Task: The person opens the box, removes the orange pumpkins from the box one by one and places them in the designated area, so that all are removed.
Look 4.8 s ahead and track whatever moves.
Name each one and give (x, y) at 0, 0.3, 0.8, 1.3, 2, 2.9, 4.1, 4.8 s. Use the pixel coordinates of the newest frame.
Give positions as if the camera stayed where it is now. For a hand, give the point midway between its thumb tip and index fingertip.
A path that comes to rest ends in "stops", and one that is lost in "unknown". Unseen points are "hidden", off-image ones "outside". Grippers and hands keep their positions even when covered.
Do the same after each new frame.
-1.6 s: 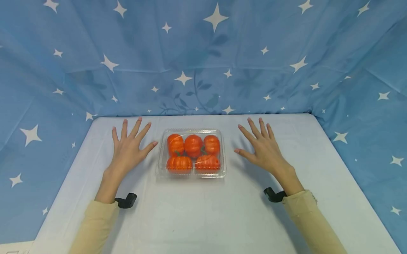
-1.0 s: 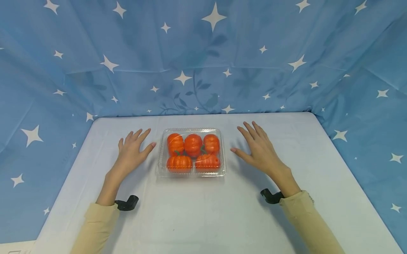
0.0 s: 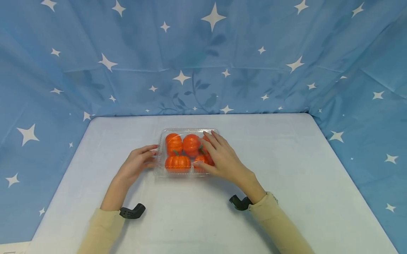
right hand: (202, 152) (189, 156) (175, 164) (172, 165) (173, 162) (173, 162) (177, 164) (191, 162)

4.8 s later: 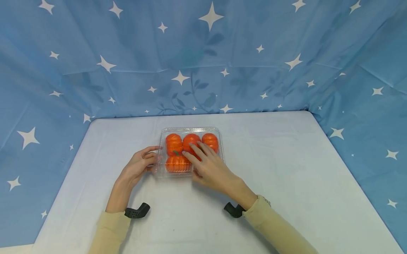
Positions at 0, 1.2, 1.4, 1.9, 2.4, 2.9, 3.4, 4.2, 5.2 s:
clear plastic clamshell box: (191, 152) (191, 152) (190, 152) (190, 153) (190, 153) (190, 153) (190, 153) (189, 159) (188, 167)
right hand: (191, 162) (211, 158) (213, 157) (214, 159) (216, 160) (218, 159) (220, 159) (220, 163) (217, 157)

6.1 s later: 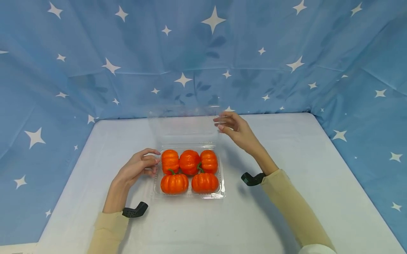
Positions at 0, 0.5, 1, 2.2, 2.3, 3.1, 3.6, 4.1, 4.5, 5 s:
right hand: (221, 122) (219, 120) (219, 123) (219, 131) (220, 132) (222, 146) (214, 157) (209, 160) stops

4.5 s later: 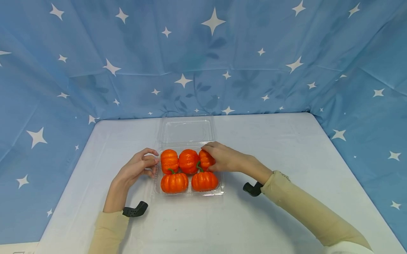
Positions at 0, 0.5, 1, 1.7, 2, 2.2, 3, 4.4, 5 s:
small orange pumpkin: (207, 159) (206, 159) (209, 157) (211, 152) (217, 146) (220, 143) (230, 136) (236, 130) (235, 131)
right hand: (208, 160) (208, 160) (212, 156) (219, 152) (225, 146) (228, 144) (239, 136) (245, 131) (247, 134)

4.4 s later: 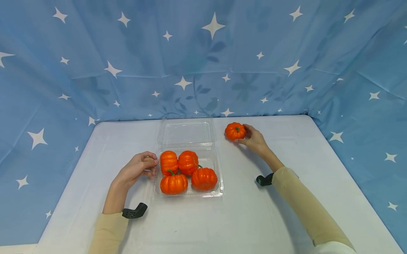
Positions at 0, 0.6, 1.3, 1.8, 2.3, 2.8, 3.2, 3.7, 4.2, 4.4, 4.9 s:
right hand: (244, 132) (246, 136) (245, 141) (234, 144) (218, 151) (208, 159) (205, 166) (201, 178) (203, 185) (203, 186) (201, 182)

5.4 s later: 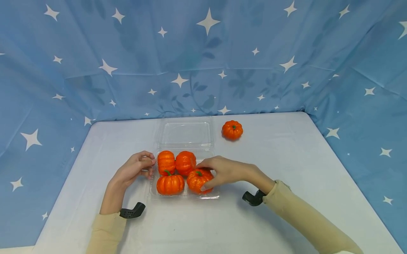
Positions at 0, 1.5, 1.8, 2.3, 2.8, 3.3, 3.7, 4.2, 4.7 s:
small orange pumpkin: (200, 181) (213, 160) (216, 159) (225, 155) (237, 153) (247, 148) (255, 142) (255, 134) (253, 132)
right hand: (202, 180) (216, 161) (220, 158) (228, 156) (241, 154) (249, 148) (258, 141) (259, 133) (258, 130)

